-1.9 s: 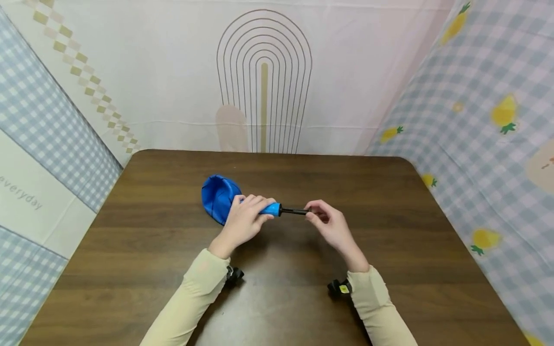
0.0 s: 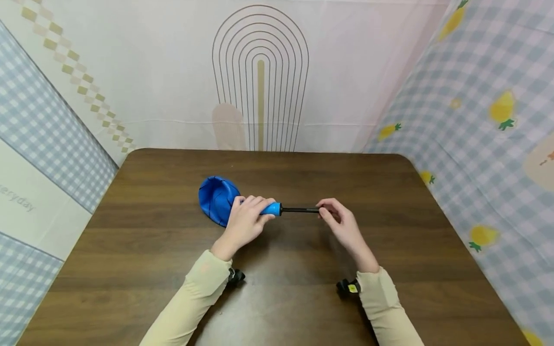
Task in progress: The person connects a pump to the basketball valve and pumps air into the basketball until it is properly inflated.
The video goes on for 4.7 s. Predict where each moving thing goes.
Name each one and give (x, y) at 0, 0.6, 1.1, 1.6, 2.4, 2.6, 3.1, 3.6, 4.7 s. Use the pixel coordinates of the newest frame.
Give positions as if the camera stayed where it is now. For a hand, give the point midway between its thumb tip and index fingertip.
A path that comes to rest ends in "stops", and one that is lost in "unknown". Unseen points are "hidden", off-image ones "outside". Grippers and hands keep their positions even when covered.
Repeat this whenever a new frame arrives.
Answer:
blue hand pump with black plunger: (270, 209) (272, 207) (274, 205) (277, 207) (272, 203) (272, 202) (270, 202) (275, 202) (280, 200)
left hand: (278, 208) (279, 206) (281, 206) (286, 207) (279, 204) (279, 203) (278, 202) (283, 201) (288, 199)
right hand: (318, 207) (316, 202) (308, 200) (300, 202) (310, 197) (321, 196) (321, 196) (309, 194) (300, 195)

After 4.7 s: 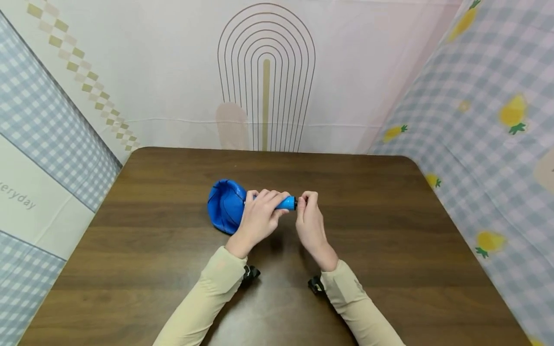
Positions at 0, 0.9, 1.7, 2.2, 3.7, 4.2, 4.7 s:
blue hand pump with black plunger: (283, 202) (272, 199) (282, 205) stops
right hand: (304, 197) (316, 191) (321, 198) (323, 202) (300, 203) (306, 200) (313, 199)

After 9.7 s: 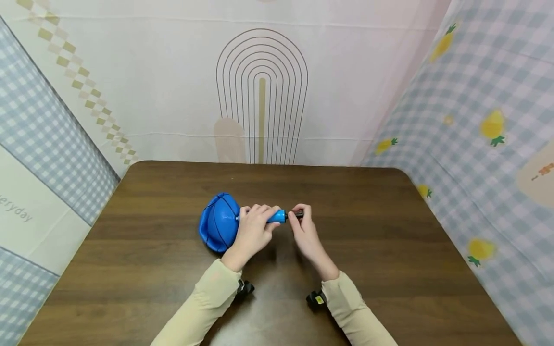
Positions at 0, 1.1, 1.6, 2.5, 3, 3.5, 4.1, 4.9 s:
right hand: (296, 210) (303, 208) (312, 204) (294, 210) (305, 206) unknown

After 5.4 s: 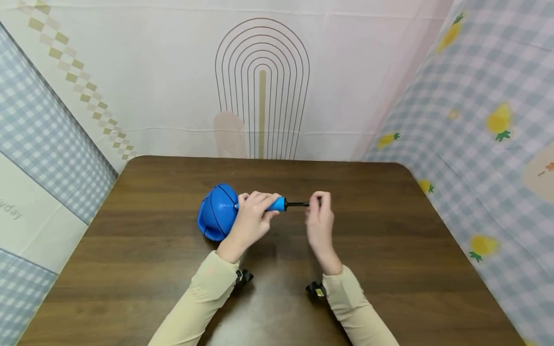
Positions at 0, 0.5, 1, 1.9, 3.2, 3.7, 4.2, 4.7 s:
blue hand pump with black plunger: (274, 204) (263, 206) (270, 206) stops
right hand: (311, 198) (312, 198) (300, 199) (311, 198) (311, 202) (316, 200) (310, 200) (296, 201)

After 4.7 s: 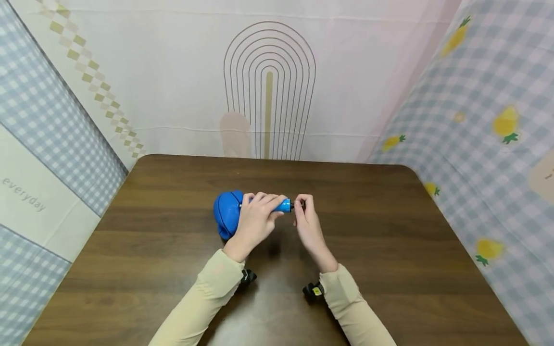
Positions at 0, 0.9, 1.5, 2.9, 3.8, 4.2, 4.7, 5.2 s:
right hand: (301, 200) (325, 198) (317, 200) (314, 199) (328, 196) (305, 202) (329, 200) (310, 203)

